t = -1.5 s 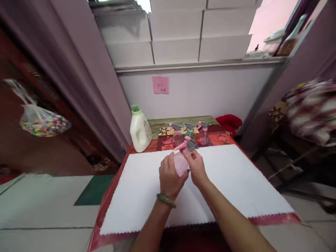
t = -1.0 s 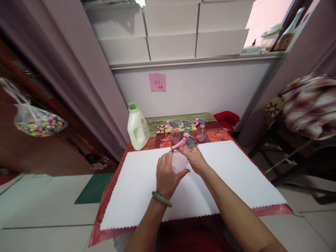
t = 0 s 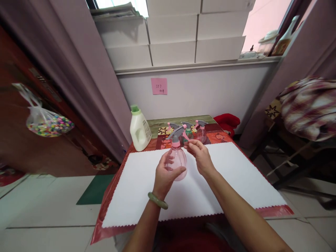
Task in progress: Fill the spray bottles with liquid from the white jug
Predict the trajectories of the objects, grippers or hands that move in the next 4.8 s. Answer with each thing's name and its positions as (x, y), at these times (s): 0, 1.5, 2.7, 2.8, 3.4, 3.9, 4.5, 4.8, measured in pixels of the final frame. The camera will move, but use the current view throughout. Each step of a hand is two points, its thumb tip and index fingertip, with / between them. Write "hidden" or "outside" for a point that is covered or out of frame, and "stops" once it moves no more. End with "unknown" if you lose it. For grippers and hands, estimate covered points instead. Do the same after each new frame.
round pink bottle body: (178, 162) (181, 167) (175, 153) (175, 154) (176, 156) stops
pink and grey spray head: (178, 134) (196, 126) (212, 148) stops
white detergent jug: (140, 131) (140, 131) (140, 131) (140, 131) (140, 131) (139, 131) (133, 127) (124, 136)
green jug cap: (135, 110) (135, 110) (135, 110) (135, 110) (135, 110) (134, 110) (126, 102) (103, 106)
left hand: (184, 166)/(171, 151) (186, 174)/(178, 158) (179, 157)/(171, 148) (179, 158)/(171, 149) (180, 162)/(170, 149) (139, 134)/(131, 134) (135, 128)/(130, 130) (132, 135)/(128, 136)
right hand: (188, 142)/(189, 143) (191, 133)/(191, 130) (207, 146)/(210, 149) (207, 148)/(210, 150) (194, 159)/(199, 156) (194, 161)/(198, 158) stops

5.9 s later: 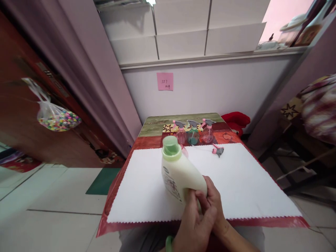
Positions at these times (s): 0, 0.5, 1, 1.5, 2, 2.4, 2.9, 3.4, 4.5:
white detergent jug: (182, 176) (187, 182) (220, 165) (216, 163) (216, 163) (215, 163) (216, 163) (217, 163) (213, 172)
green jug cap: (171, 148) (177, 151) (219, 131) (221, 130) (222, 130) (222, 130) (220, 128) (180, 119) (172, 182)
left hand: (213, 211)/(209, 192) (175, 157)/(168, 139) (197, 136)/(189, 124) (231, 139)/(233, 122) (238, 136)/(229, 119) (234, 136)/(228, 123) (232, 132)/(223, 124) (186, 118)/(177, 113) (181, 126)/(182, 120)
right hand: (198, 190)/(194, 181) (193, 191)/(196, 184) (229, 171)/(237, 173) (225, 168)/(231, 167) (225, 169)/(227, 165) (225, 169)/(227, 165) (226, 169)/(227, 165) (231, 170)/(232, 168) (194, 126)/(194, 123)

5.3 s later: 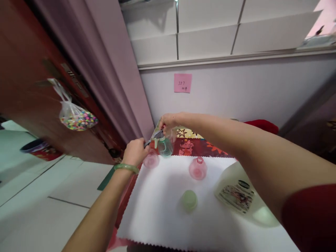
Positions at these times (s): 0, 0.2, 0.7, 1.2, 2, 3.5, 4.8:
round pink bottle body: (198, 169) (198, 169) (198, 169) (198, 169) (198, 169) (194, 162) (203, 165)
white detergent jug: (244, 196) (244, 196) (244, 196) (244, 196) (244, 196) (278, 182) (301, 178)
pink spray bottle: (151, 157) (151, 165) stops
teal spray bottle: (165, 145) (158, 150) stops
pink spray bottle: (171, 136) (164, 141) stops
left hand: (148, 146)/(146, 147) (144, 155)/(142, 156) (148, 155)/(144, 153) (149, 153)/(142, 147) (201, 181)/(194, 156) (203, 175)/(192, 155) (211, 178)/(201, 154)
right hand: (166, 133)/(161, 133) (160, 139)/(155, 140) unknown

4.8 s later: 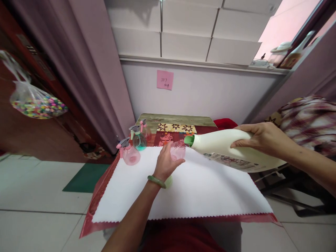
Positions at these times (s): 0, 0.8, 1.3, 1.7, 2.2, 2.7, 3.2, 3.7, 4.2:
white detergent jug: (235, 150) (242, 147) (244, 145) (244, 143) stops
right hand: (231, 142)/(230, 136) (235, 139)/(234, 129) (235, 138)/(234, 127) (236, 136)/(233, 124) stops

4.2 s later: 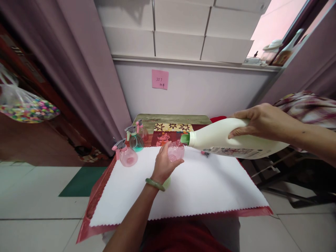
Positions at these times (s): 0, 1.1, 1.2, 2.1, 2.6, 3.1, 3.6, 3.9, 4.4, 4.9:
round pink bottle body: (176, 151) (169, 151) (169, 152) stops
white detergent jug: (236, 139) (230, 151) (230, 155) (209, 153) (208, 151) stops
left hand: (182, 160)/(173, 142) (174, 156)/(168, 144) (174, 158)/(168, 146) (163, 163)/(160, 154) stops
right hand: (229, 133)/(226, 122) (229, 145)/(231, 137) (229, 148)/(231, 142) (204, 147)/(207, 141) (202, 144)/(204, 139) (201, 143)/(204, 139) (200, 142)/(202, 137) stops

